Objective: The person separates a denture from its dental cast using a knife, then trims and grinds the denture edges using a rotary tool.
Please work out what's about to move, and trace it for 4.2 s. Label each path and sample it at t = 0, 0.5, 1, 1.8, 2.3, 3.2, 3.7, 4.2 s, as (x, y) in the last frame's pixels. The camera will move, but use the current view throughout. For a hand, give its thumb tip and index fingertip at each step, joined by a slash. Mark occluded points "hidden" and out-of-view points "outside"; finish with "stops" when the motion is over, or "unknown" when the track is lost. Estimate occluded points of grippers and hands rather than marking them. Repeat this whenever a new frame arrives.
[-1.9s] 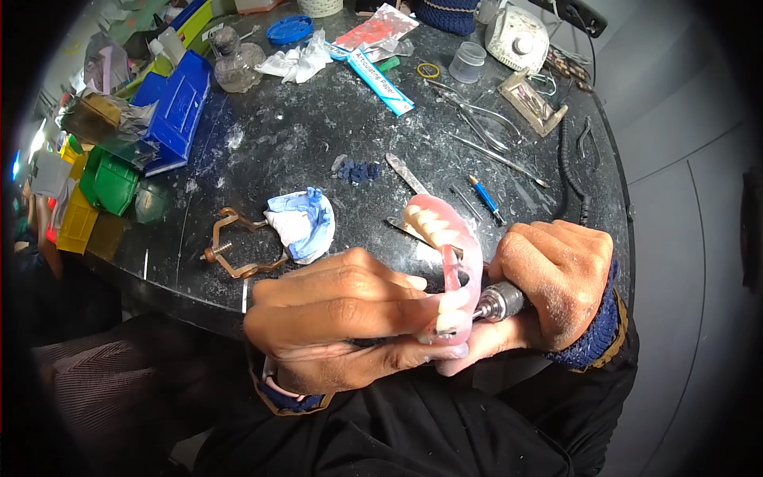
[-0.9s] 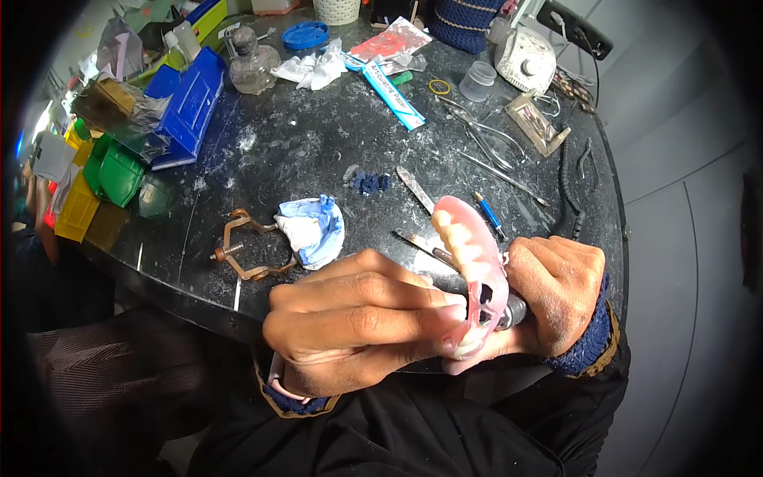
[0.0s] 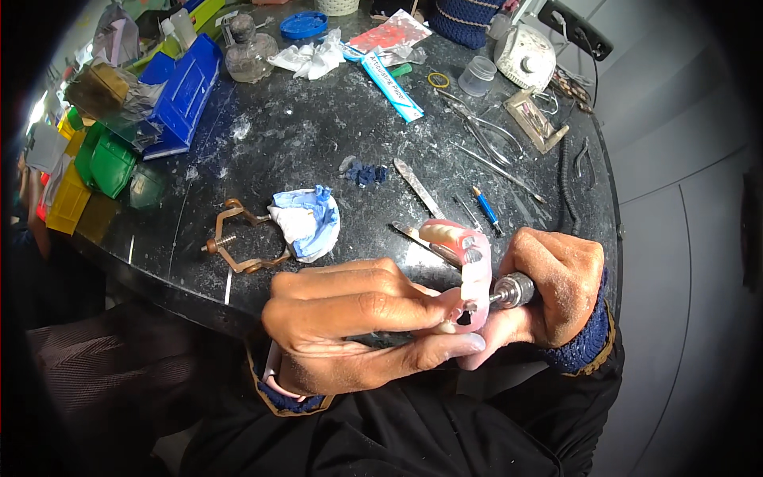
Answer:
pink partial denture: (472, 277) (472, 276) (478, 274) (494, 271) (482, 272) (466, 272) (460, 253) (467, 262)
corded rotary handpiece with metal bur: (527, 286) (527, 286) (524, 294) (524, 302) (523, 299) (520, 293) (581, 281) (534, 331)
left hand: (463, 336)/(444, 308) (461, 339)/(448, 309) (453, 341)/(453, 302) (439, 333)/(458, 304) (445, 338)/(453, 298) (460, 337)/(428, 308) (444, 313)/(437, 277) (434, 288)/(450, 276)
right hand: (455, 353)/(510, 268) (455, 352)/(507, 265) (450, 354)/(502, 269) (444, 349)/(503, 272) (445, 360)/(510, 281) (448, 353)/(509, 272) (479, 328)/(517, 266) (493, 278)/(486, 275)

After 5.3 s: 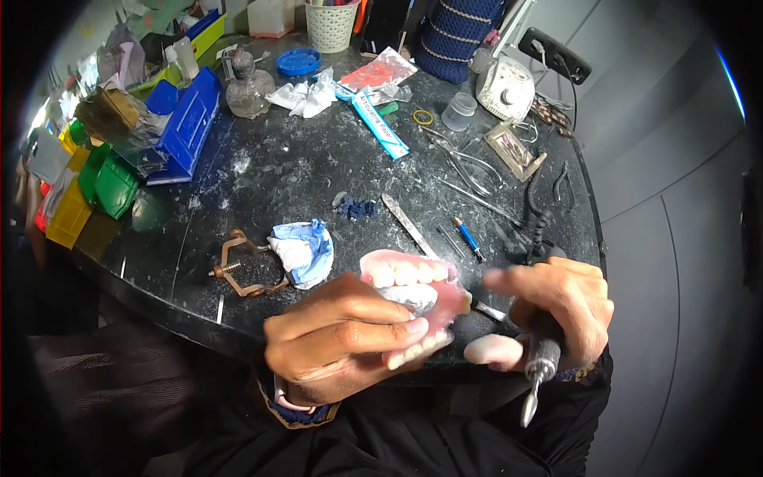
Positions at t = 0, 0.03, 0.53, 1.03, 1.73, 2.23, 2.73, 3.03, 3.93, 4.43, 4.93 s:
pink partial denture: (434, 301) (434, 302) (449, 337) (412, 365) (410, 360) (408, 357) (410, 357) (414, 358) (406, 358) (406, 362) (405, 369)
corded rotary handpiece with metal bur: (545, 336) (545, 333) (537, 330) (507, 321) (496, 329) (494, 325) (495, 328) (494, 324) (490, 330) (497, 324) (488, 337)
left hand: (427, 334)/(418, 326) (428, 337)/(418, 328) (418, 386)/(377, 256) (399, 337)/(409, 268) (407, 335)/(407, 273) (403, 328)/(407, 275) (408, 330)/(411, 279) (411, 332)/(407, 278) (405, 337)/(413, 262) (383, 344)/(368, 311) (389, 347)/(375, 328)
right hand: (463, 335)/(491, 282) (461, 335)/(493, 275) (470, 334)/(478, 321) (433, 347)/(497, 297) (427, 348)/(506, 308) (426, 348)/(506, 309) (432, 342)/(513, 311) (428, 336)/(510, 310) (423, 348)/(506, 312) (428, 366)/(507, 319) (423, 385)/(485, 327)

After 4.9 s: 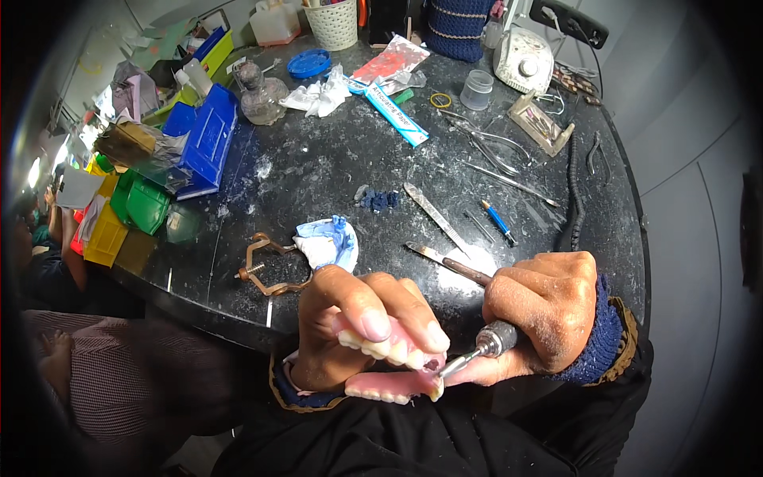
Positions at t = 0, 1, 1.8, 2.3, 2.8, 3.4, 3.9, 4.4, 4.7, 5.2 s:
pink partial denture: (408, 364) (410, 374) (414, 367) (433, 344) (447, 334) (457, 368) (448, 364) (442, 325) (443, 318) (443, 316)
corded rotary handpiece with metal bur: (510, 328) (511, 334) (516, 328) (560, 341) (568, 353) (566, 357) (558, 355) (518, 340) stops
left hand: (395, 341)/(374, 321) (404, 359)/(390, 332) (396, 346)/(389, 326) (390, 354)/(379, 337) (424, 358)/(418, 310) (418, 385)/(418, 374) (434, 397)/(432, 367) (431, 361)/(423, 364) (425, 350)/(424, 356) (427, 352)/(425, 354)
right hand: (442, 379)/(508, 317) (448, 378)/(517, 318) (452, 363)/(527, 312) (464, 364)/(474, 312) (488, 325)/(483, 301) (475, 369)/(467, 326) (466, 358)/(465, 333) (447, 390)/(522, 324) (447, 381)/(521, 320) (446, 378)/(528, 321)

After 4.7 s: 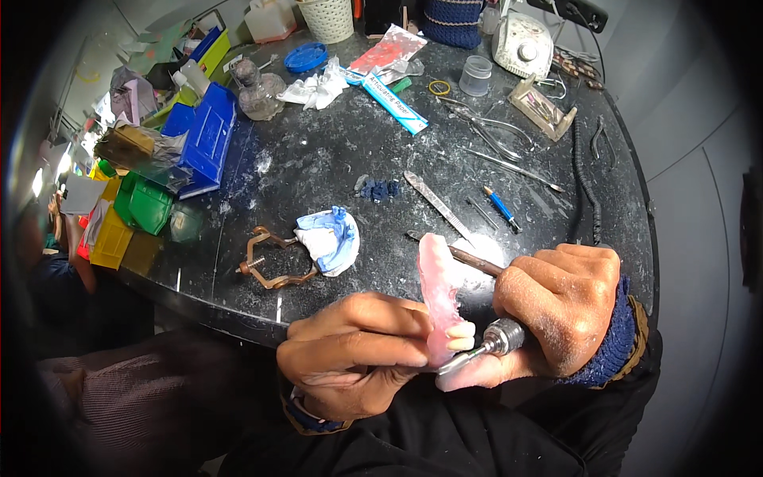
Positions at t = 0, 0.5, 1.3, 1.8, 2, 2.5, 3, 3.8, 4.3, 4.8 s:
pink partial denture: (441, 308) (441, 306) (431, 310) (426, 316) (423, 320) (424, 322) (418, 330) (418, 332) (449, 337) (443, 344)
corded rotary handpiece with metal bur: (519, 328) (517, 326) (541, 305) (528, 310) (521, 310) (524, 313) (525, 315) (521, 325) (539, 367) (560, 346)
left hand: (424, 341)/(420, 348) (426, 343)/(422, 346) (446, 371)/(420, 355) (406, 369)/(423, 361) (398, 377)/(416, 362) (404, 373)/(418, 360) (406, 380)/(411, 385) (407, 369)/(399, 389) (428, 378)/(403, 365) (421, 368)/(377, 334)
right hand: (447, 373)/(522, 309) (446, 371)/(529, 311) (470, 367)/(556, 289) (454, 348)/(554, 293) (449, 350)/(545, 296) (454, 344)/(548, 296) (448, 347)/(545, 295) (453, 347)/(531, 294) (491, 348)/(477, 343) (481, 370)/(523, 327)

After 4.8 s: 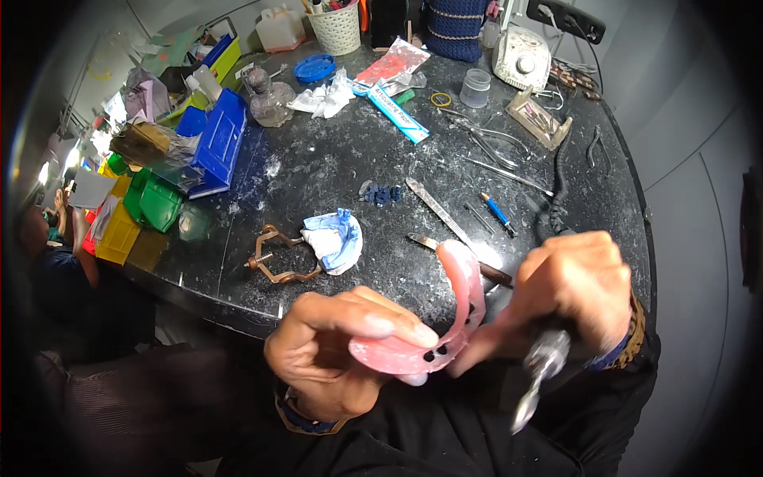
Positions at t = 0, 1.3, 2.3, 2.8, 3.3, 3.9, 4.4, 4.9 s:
pink partial denture: (444, 332) (438, 335) (429, 330) (423, 310) (418, 312) (422, 306) (426, 311) (422, 318)
corded rotary handpiece with metal bur: (554, 336) (526, 299) (552, 359) (532, 315) (498, 323) (491, 325) (523, 297) (513, 310)
left hand: (422, 355)/(381, 320) (431, 380)/(386, 385) (382, 356)/(350, 354) (432, 363)/(376, 360) (433, 356)/(392, 364) (444, 363)/(386, 359) (438, 364)/(381, 362) (427, 364)/(367, 365)
right hand: (479, 359)/(519, 318) (452, 358)/(529, 291) (474, 354)/(472, 329) (452, 379)/(520, 303) (433, 360)/(503, 309) (431, 366)/(485, 312) (448, 358)/(522, 290) (440, 340)/(523, 294)

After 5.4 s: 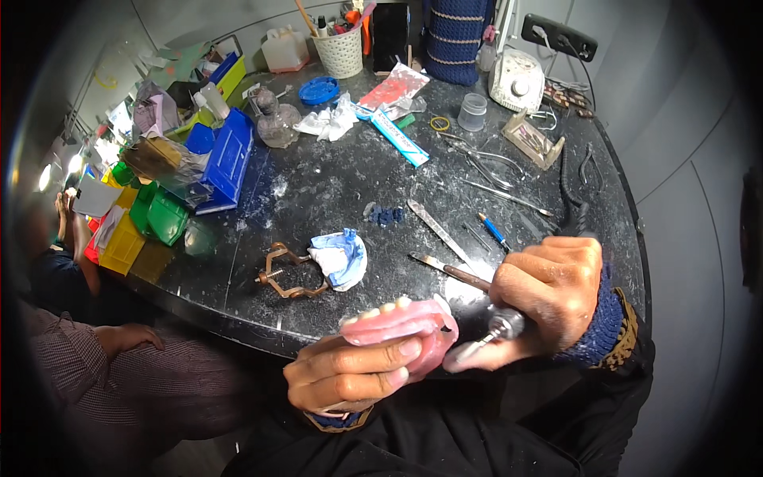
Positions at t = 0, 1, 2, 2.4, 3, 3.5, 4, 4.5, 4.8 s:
pink partial denture: (417, 332) (432, 365) (440, 353) (434, 350) (448, 334) (446, 335) (449, 336) (455, 349) (457, 348)
corded rotary handpiece with metal bur: (517, 314) (543, 340) (508, 341) (519, 323) (509, 315) (508, 319) (507, 324) (511, 328) (514, 325)
left hand: (414, 356)/(401, 356) (438, 415)/(448, 316) (446, 384)/(433, 304) (433, 390)/(424, 302) (456, 386)/(417, 282) (461, 387)/(420, 295) (463, 388)/(422, 296) (467, 398)/(429, 311) (466, 394)/(431, 317)
right hand: (452, 350)/(513, 300) (465, 417)/(489, 330) (452, 399)/(498, 328) (457, 376)/(520, 308) (449, 365)/(491, 310) unknown

